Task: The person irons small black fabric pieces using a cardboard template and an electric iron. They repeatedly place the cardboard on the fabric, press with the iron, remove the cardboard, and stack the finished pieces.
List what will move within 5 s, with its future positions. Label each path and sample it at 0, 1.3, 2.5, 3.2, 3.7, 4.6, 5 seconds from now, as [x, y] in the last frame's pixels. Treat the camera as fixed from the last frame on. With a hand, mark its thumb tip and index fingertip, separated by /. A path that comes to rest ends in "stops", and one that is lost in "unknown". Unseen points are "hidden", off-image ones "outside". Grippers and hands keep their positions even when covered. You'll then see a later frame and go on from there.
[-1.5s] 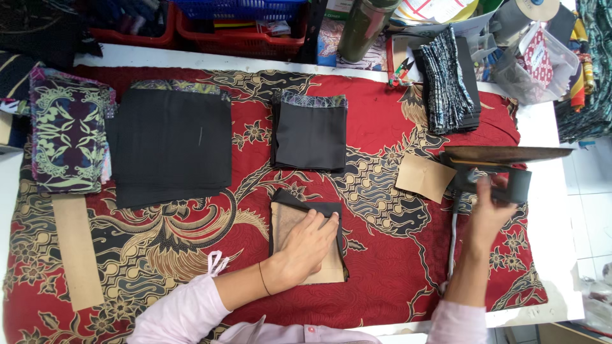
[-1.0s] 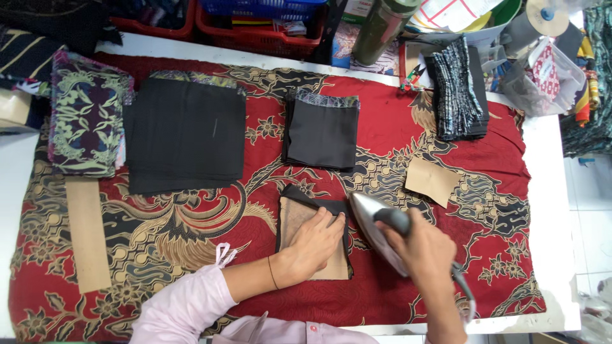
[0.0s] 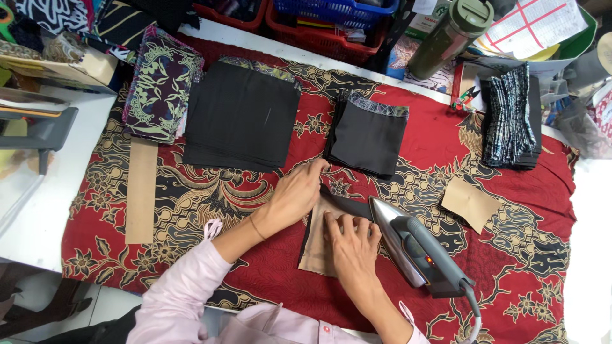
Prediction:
electric iron: [419, 248] [419, 248] [419, 248] [412, 237] [372, 204] [371, 216] [480, 232]
left hand: [316, 184]/[322, 164] [305, 217]/[312, 205] [310, 216]/[313, 194] [315, 220]/[315, 211] [313, 218]/[309, 211] [307, 213]/[313, 203] [314, 218]/[316, 210]
right hand: [334, 235]/[329, 212] [316, 195]/[328, 190] [319, 213]/[317, 200] [386, 218]/[420, 222] [341, 205]/[368, 196] [344, 221]/[365, 208] [481, 218]/[500, 216]

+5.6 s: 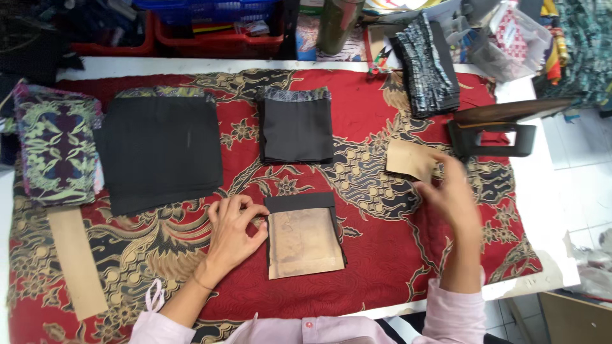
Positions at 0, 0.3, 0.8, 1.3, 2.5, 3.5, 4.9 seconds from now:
large square cardboard template: [304, 243] [304, 243] [304, 243] [304, 243] [370, 211] [379, 169] [379, 169]
small cardboard piece: [412, 160] [369, 168] [310, 218] [287, 210] [387, 184] hidden hidden
black fabric piece with patterned trim: [301, 203] [301, 203] [301, 203] [301, 203] [301, 203] [299, 232] [300, 126]
left hand: [265, 226]/[265, 214] [263, 230]/[261, 216] [261, 233]/[258, 218] [261, 235]/[249, 209] [256, 229]/[267, 214] [267, 264]/[265, 259] [287, 107]/[290, 84]
right hand: [421, 186]/[438, 157] [376, 180]/[369, 170] [313, 238]/[289, 214] [286, 230]/[266, 209] [424, 231]/[416, 220] [324, 284]/[330, 258] [320, 96]/[331, 81]

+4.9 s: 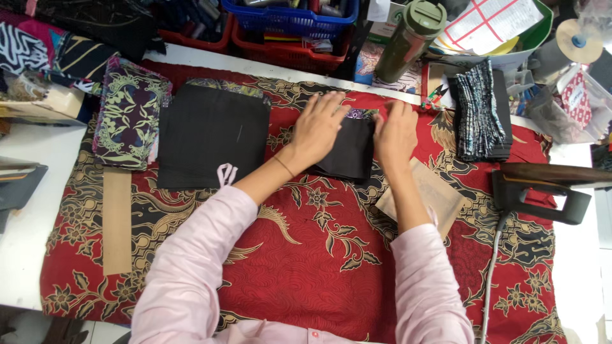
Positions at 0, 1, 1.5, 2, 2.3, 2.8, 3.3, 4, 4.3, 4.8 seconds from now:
electric iron: [545, 191] [545, 191] [545, 183] [485, 238] [388, 261] [431, 289] [541, 200] [527, 200] stops
large square cardboard template: [426, 198] [426, 198] [426, 198] [426, 198] [426, 198] [426, 198] [426, 198] [428, 205] [377, 228] [324, 247]
black fabric piece with patterned trim: [215, 134] [231, 133] [232, 130] [335, 257] [316, 247] [324, 250] [362, 210] [332, 239] stops
left hand: [338, 125]/[346, 105] [242, 88]/[235, 81] [265, 123]/[256, 116] [331, 204]/[324, 200] [318, 201]/[311, 198] [317, 203]/[310, 198] [351, 212]/[349, 203] [338, 298]/[331, 286] [299, 235]/[301, 229] [295, 271]/[298, 215]
right hand: [372, 121]/[385, 109] [525, 219]/[550, 216] [542, 199]/[560, 199] [475, 229]/[502, 236] [369, 249]/[394, 245] [423, 272]/[443, 267] [543, 207]/[553, 204] [449, 233]/[466, 229] [412, 265]/[420, 253] [356, 277]/[366, 259]

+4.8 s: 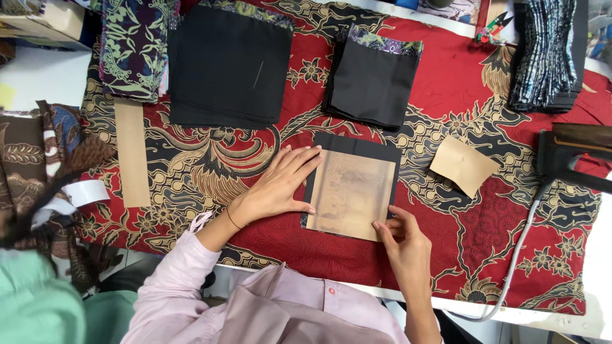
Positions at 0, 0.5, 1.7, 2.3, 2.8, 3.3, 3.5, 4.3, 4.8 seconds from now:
electric iron: [579, 156] [579, 156] [579, 156] [579, 156] [579, 156] [579, 156] [579, 156] [579, 156] [477, 245]
left hand: [313, 215]/[321, 156] [315, 226]/[325, 154] [312, 221]/[323, 157] [313, 222]/[325, 157] [323, 221]/[343, 181] [358, 223]/[385, 203] [365, 228]/[411, 214] [360, 226]/[386, 221] [359, 225]/[386, 219]
right hand: [378, 225]/[391, 209] [381, 232]/[393, 206] [375, 246]/[387, 213] [377, 246]/[389, 211] [381, 243]/[392, 211] [381, 240]/[407, 220] [384, 241]/[396, 233] [555, 193]/outside [493, 236]/[507, 243]

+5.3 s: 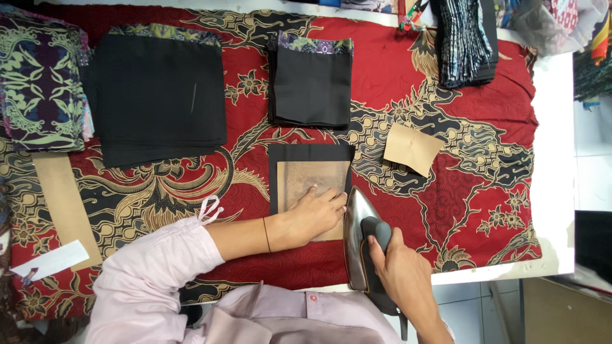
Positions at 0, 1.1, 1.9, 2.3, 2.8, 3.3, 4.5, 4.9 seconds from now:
electric iron: [371, 250] [371, 238] [505, 141] stops
small cardboard piece: [412, 149] [412, 149] [412, 149] [396, 169] [354, 173] [391, 135] [409, 126] [409, 126]
left hand: [311, 228]/[341, 205] [321, 202]/[349, 177] [310, 216]/[346, 179] [307, 218]/[345, 180] [309, 228]/[344, 175] [302, 231]/[318, 181] [270, 240]/[268, 204] [277, 237]/[282, 190]
right hand: [372, 238]/[392, 241] [372, 231]/[394, 229] [455, 179]/[469, 167] [408, 189]/[390, 162] [362, 185]/[342, 168] [402, 156]/[388, 126] [298, 233]/[293, 195] [298, 231]/[294, 194]

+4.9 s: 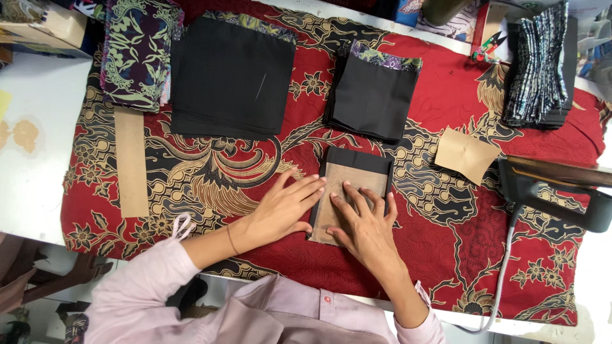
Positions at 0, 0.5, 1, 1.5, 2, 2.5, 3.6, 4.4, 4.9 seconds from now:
electric iron: [559, 189] [559, 189] [472, 223] [342, 263] [337, 255] [332, 235] [333, 206] [411, 219] [549, 202]
black fabric piece with patterned trim: [351, 197] [352, 198] [350, 197] [347, 196] [345, 195] [348, 189] [338, 174] stops
left hand: [308, 232]/[322, 188] [306, 215]/[322, 187] [306, 218]/[313, 197] [307, 217]/[314, 195] [312, 190]/[317, 191] [324, 178]/[329, 183] [349, 147]/[345, 145] [318, 222]/[323, 215] [342, 226]/[342, 218]
right hand: [328, 231]/[333, 195] [508, 206]/[562, 215] [496, 229]/[493, 225] [335, 278]/[359, 268] [330, 261]/[351, 257] [325, 237]/[348, 241] [327, 195]/[350, 201] [420, 211]/[443, 210] [528, 225]/[532, 231]

